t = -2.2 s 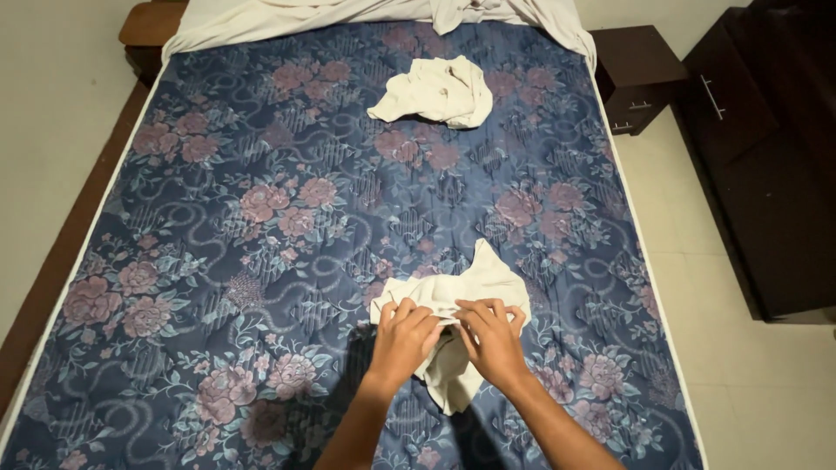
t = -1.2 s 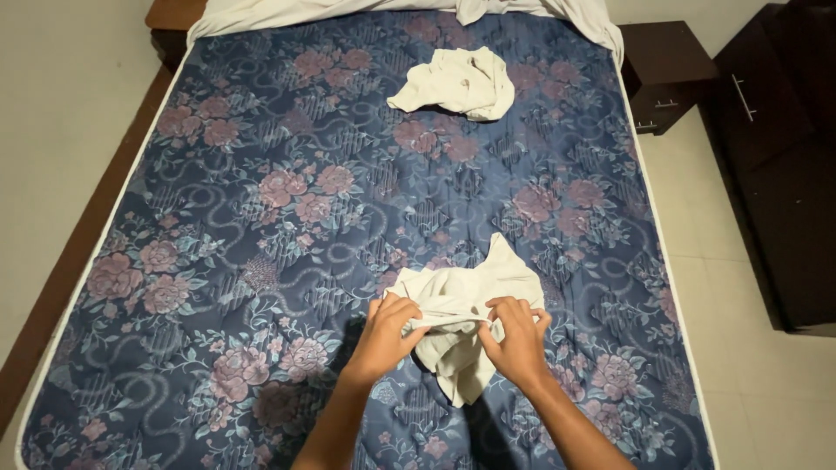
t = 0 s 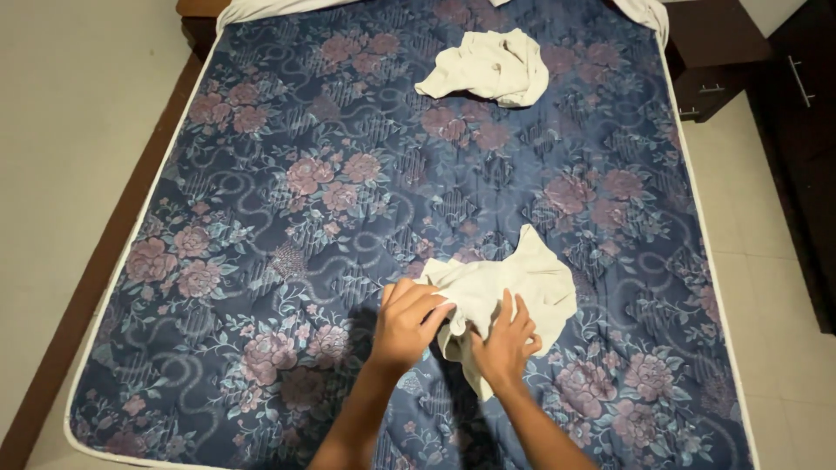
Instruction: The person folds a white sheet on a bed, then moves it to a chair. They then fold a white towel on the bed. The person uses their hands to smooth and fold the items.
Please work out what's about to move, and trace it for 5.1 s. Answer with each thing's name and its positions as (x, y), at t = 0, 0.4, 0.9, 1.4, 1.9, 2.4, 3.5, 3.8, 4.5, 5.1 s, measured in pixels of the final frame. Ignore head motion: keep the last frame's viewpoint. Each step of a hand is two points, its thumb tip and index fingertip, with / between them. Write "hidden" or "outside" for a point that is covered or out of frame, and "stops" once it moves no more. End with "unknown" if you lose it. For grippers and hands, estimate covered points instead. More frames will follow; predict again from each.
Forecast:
white towel: (496, 294) (496, 294) (494, 295) (493, 293) (495, 305) (491, 311) (501, 341) (500, 341) (461, 272) (457, 257)
left hand: (451, 307)/(444, 301) (441, 301)/(433, 297) (454, 312)/(448, 309) (449, 318)/(444, 309) (432, 312)/(427, 304) (402, 306)/(396, 303) (461, 326)/(461, 324) (463, 324)/(472, 321) (411, 277)/(405, 269) (387, 300)/(385, 292)
right hand: (471, 336)/(509, 291) (469, 336)/(495, 297) (460, 321)/(475, 291) (456, 332)/(449, 311) (499, 348)/(498, 329) (523, 346)/(523, 327) (516, 350)/(513, 323) (516, 347)/(510, 322) (478, 294)/(472, 276) (487, 321)/(488, 280)

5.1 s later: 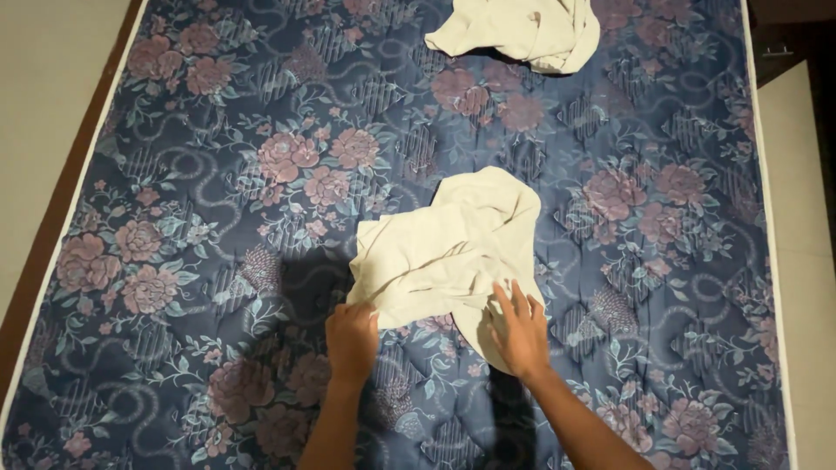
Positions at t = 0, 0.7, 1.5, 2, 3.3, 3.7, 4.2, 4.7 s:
white towel: (457, 258) (451, 260) (460, 259) (462, 256) (489, 263) (486, 261) (478, 273) (473, 260)
left hand: (377, 317)/(373, 308) (369, 344)/(367, 339) (339, 352)/(338, 347) (340, 360)/(338, 351) (537, 346)/(550, 319) (549, 339)/(546, 329) (550, 331)/(544, 324) (550, 371)/(544, 374)
right hand: (493, 330)/(495, 284) (530, 341)/(525, 322) (590, 357)/(590, 342) (611, 364)/(606, 350) (654, 384)/(658, 374) (602, 375)/(618, 365) (572, 380)/(577, 363) (572, 411)/(569, 398)

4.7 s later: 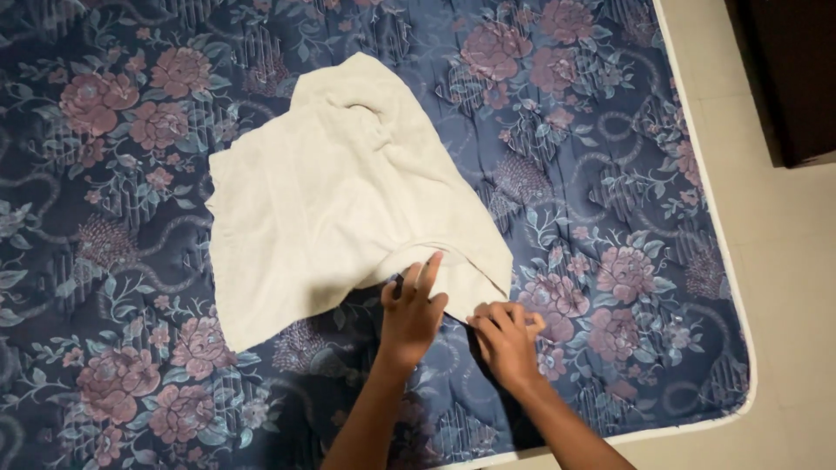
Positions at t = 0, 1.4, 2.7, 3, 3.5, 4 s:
white towel: (342, 202) (312, 154) (332, 155) (340, 157) (354, 165) (354, 177)
left hand: (444, 299)/(439, 303) (402, 290)/(406, 259) (440, 283)/(438, 265) (395, 261)/(393, 260) (414, 289)/(415, 283) (393, 275)/(391, 272)
right hand: (475, 332)/(469, 320) (453, 297)/(453, 253) (461, 292)/(451, 261) (480, 294)/(472, 263) (434, 301)/(436, 264) (438, 310)/(426, 276)

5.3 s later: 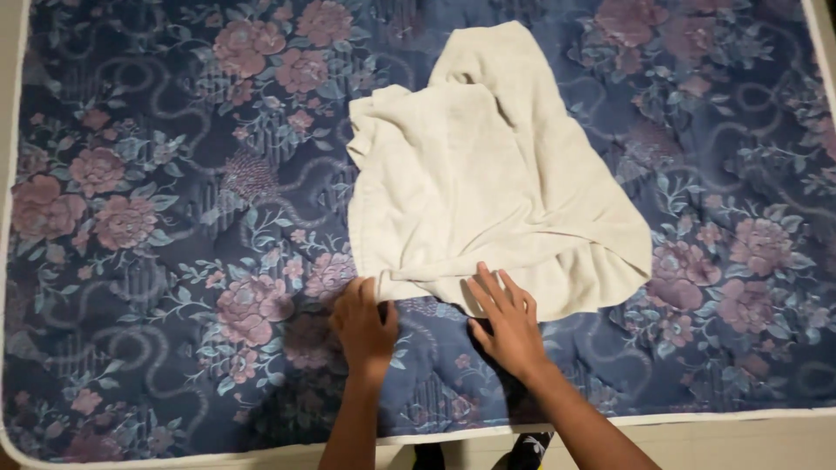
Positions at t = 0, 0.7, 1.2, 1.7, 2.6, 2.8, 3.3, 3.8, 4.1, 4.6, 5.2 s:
white towel: (486, 185) (488, 170) (490, 165) (483, 157) (434, 213) (438, 214) (441, 210) (439, 208) (432, 206) (456, 186) (459, 180)
left hand: (387, 302)/(364, 279) (346, 308)/(341, 297) (342, 300)/(342, 281) (390, 301)/(374, 262) (536, 275)/(548, 246) (533, 269)/(541, 245) (548, 299)/(554, 257) (542, 302)/(547, 253) (541, 296)/(525, 253) (527, 296)/(513, 257) (401, 313)/(394, 272)
right hand: (473, 324)/(469, 279) (486, 316)/(474, 280) (487, 311)/(488, 270) (478, 309)/(476, 274) (605, 271)/(615, 254) (636, 270)/(639, 257) (677, 279)/(684, 267) (659, 278)/(669, 257) (673, 268)/(682, 252) (562, 316)/(568, 279) (464, 348)/(459, 317)

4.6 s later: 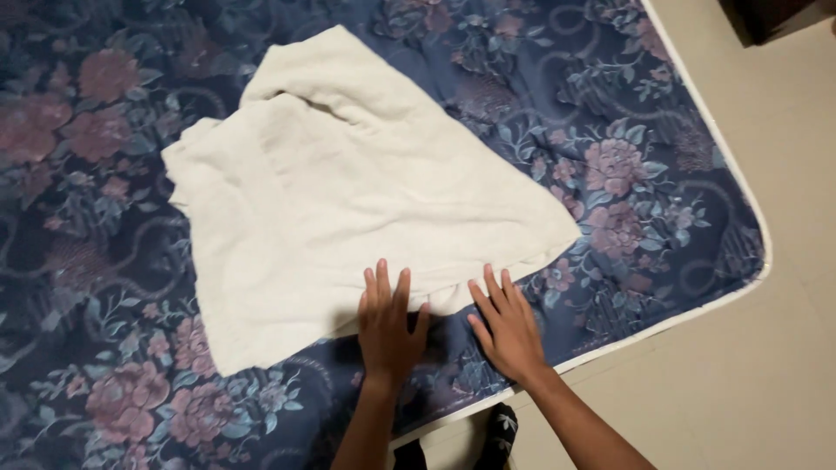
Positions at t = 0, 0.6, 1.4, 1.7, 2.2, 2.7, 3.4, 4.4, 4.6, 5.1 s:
white towel: (342, 206) (180, 268) (176, 272) (154, 282) (162, 276) (167, 259) (205, 254) (221, 247) (226, 253) (179, 291)
left hand: (429, 304)/(406, 269) (311, 339)/(294, 301) (296, 305)/(303, 274) (290, 311)/(300, 278) (265, 337)/(279, 309) (255, 317)/(262, 298) (259, 328)/(267, 303) (285, 316)/(292, 288) (281, 326)/(296, 296) (354, 362)/(345, 323)
right hand: (469, 317)/(469, 281) (377, 364)/(369, 335) (334, 364)/(329, 332) (319, 391)/(322, 358) (405, 338)/(402, 309) (415, 335)/(409, 301) (419, 333)/(418, 299) (408, 327)/(405, 293) (414, 328)/(410, 294) (463, 328)/(454, 292)

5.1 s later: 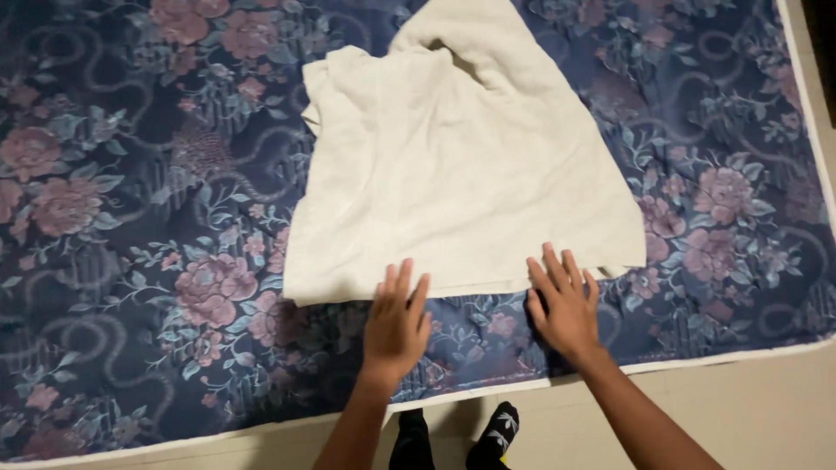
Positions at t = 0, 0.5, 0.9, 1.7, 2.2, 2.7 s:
white towel: (457, 167) (457, 167) (470, 163) (452, 181) (415, 191) (417, 195)
left hand: (425, 314)/(422, 274) (423, 323)/(409, 291) (541, 284)/(539, 244) (583, 263)/(583, 227) (568, 275)/(572, 246) (505, 301)/(505, 267)
right hand: (533, 296)/(530, 260) (528, 305)/(527, 275) (576, 257)/(604, 233) (593, 271)/(598, 259) (603, 259)/(615, 220) (595, 297)/(623, 237)

